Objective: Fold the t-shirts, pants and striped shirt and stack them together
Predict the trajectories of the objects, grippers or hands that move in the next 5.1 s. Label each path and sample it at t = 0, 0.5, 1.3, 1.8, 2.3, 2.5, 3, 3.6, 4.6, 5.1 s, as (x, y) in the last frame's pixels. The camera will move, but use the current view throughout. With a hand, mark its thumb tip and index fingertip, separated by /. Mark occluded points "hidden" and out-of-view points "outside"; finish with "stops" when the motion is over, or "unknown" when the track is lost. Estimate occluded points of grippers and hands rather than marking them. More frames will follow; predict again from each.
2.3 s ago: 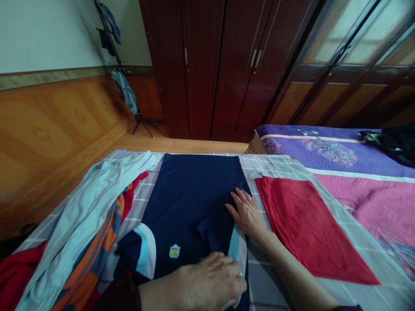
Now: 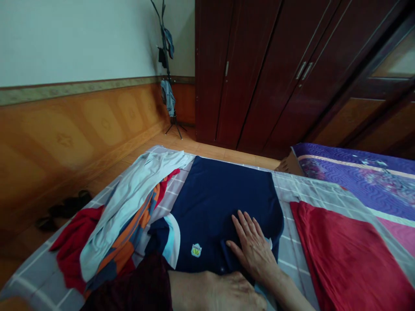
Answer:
navy blue t-shirt: (220, 226) (218, 229) (223, 227) (224, 228) (224, 232) (227, 234) (229, 233) stops
left hand: outside (166, 216)/(164, 216) (164, 231)/(162, 230) (162, 243)/(162, 237) (165, 227)/(167, 221) (193, 243)/(195, 224) (186, 304)/(190, 276) (193, 216)/(203, 210) (188, 209)/(185, 207) (182, 294)/(194, 246)
right hand: (229, 242)/(232, 218) (212, 260)/(212, 230) (177, 305)/(169, 259) (177, 308)/(167, 264) (184, 286)/(173, 255) (202, 235)/(196, 224) (210, 231)/(202, 217) (212, 228)/(206, 213) (216, 223)/(211, 220) (208, 225)/(204, 220)

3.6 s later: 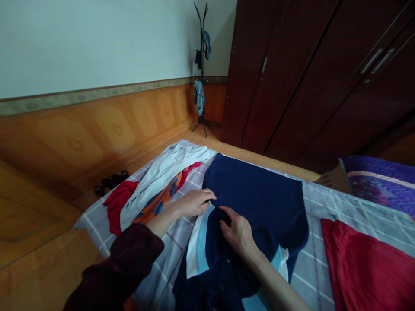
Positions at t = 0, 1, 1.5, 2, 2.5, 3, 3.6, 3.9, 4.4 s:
left hand: (208, 205)/(217, 202) (204, 199)/(202, 196) (189, 267)/(205, 229) (183, 249)/(194, 225) (181, 250)/(191, 236) (186, 264)/(205, 245) (191, 248)/(202, 225) (193, 244)/(198, 225) (185, 245)/(197, 226)
right hand: (224, 220)/(220, 206) (229, 218)/(224, 214) (220, 215)/(217, 211) (219, 218)/(215, 214) (221, 218)/(217, 215) (231, 217)/(225, 211) (228, 219)/(222, 213) stops

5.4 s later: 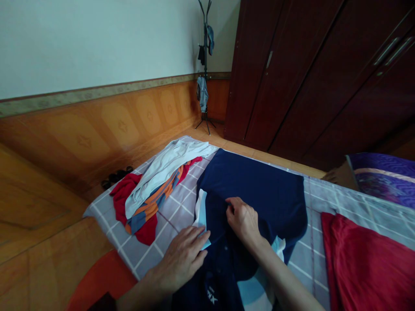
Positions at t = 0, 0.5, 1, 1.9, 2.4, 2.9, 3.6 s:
navy blue t-shirt: (241, 225) (240, 224) (239, 222) (240, 214) (236, 222) (230, 230) (227, 239)
left hand: (202, 251)/(211, 233) (192, 226)/(197, 216) (195, 214)/(201, 205) (213, 201)/(216, 186) (216, 215)/(222, 197) (183, 306)/(203, 289) (182, 285)/(196, 283)
right hand: (232, 206)/(226, 201) (230, 207)/(224, 205) (213, 217)/(211, 209) (198, 238)/(208, 208) (231, 230)/(233, 206) outside/(246, 295) outside

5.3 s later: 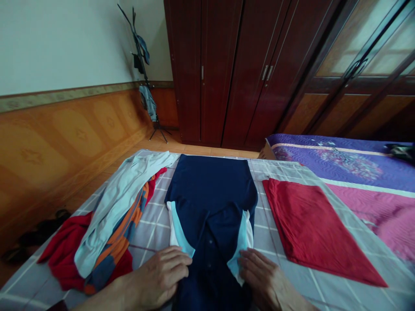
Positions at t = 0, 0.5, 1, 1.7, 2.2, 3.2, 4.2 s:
navy blue t-shirt: (211, 223) (213, 222) (213, 191) (214, 190) (214, 191) (214, 190) (210, 208)
left hand: (179, 275)/(190, 279) (192, 262)/(187, 272) unknown
right hand: (254, 280)/(238, 276) (261, 276)/(250, 275) (233, 176)/(237, 181) (233, 189)/(242, 192) (241, 195)/(249, 197) (256, 213)/(259, 221) (237, 188)/(237, 191)

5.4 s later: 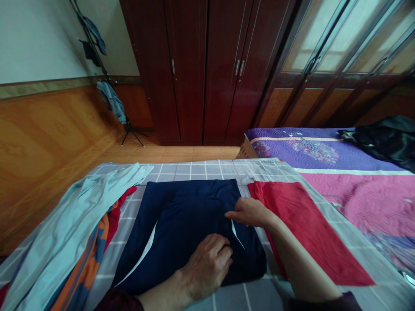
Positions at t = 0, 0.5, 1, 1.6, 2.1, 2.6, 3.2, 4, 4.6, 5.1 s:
navy blue t-shirt: (191, 233) (191, 233) (190, 230) (198, 230) (201, 230) (198, 231) (199, 230) (196, 232) stops
left hand: (230, 261)/(234, 256) (232, 263)/(236, 245) (222, 257)/(224, 246) (175, 198)/(174, 204) (174, 196)/(174, 198) (173, 195)/(173, 194) (178, 203)/(182, 200) (170, 202)/(167, 186) (191, 265)/(192, 225) (173, 255)/(172, 222)
right hand: (227, 212)/(241, 221) (235, 223)/(235, 223) (212, 225)/(210, 210) (167, 257)/(169, 225) (169, 255)/(168, 224) (170, 256)/(169, 224) (167, 255)/(170, 224) (168, 254)/(172, 223) (173, 254)/(171, 223) (170, 250)/(172, 223)

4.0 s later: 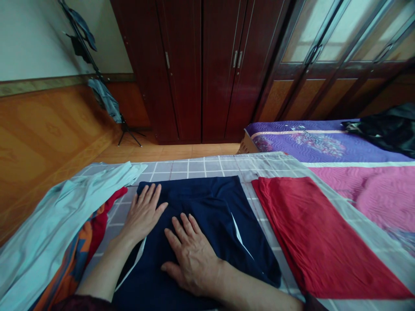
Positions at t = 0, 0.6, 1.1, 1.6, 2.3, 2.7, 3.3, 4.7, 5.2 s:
navy blue t-shirt: (195, 238) (194, 237) (192, 239) (189, 236) (182, 241) stops
left hand: (164, 204)/(161, 186) (189, 281)/(189, 232) (168, 267)/(166, 228) (168, 275)/(165, 230) (183, 309)/(186, 254) (167, 295)/(168, 243) (154, 279)/(160, 238) (153, 276)/(159, 241) (151, 274)/(158, 241)
right hand: (160, 270)/(165, 230) (167, 268)/(165, 230) (163, 263)/(166, 229) (218, 243)/(221, 214) (247, 286)/(245, 248) (247, 284)/(247, 247) (231, 247)/(231, 223) (236, 210)/(234, 216) (233, 222)/(236, 226)

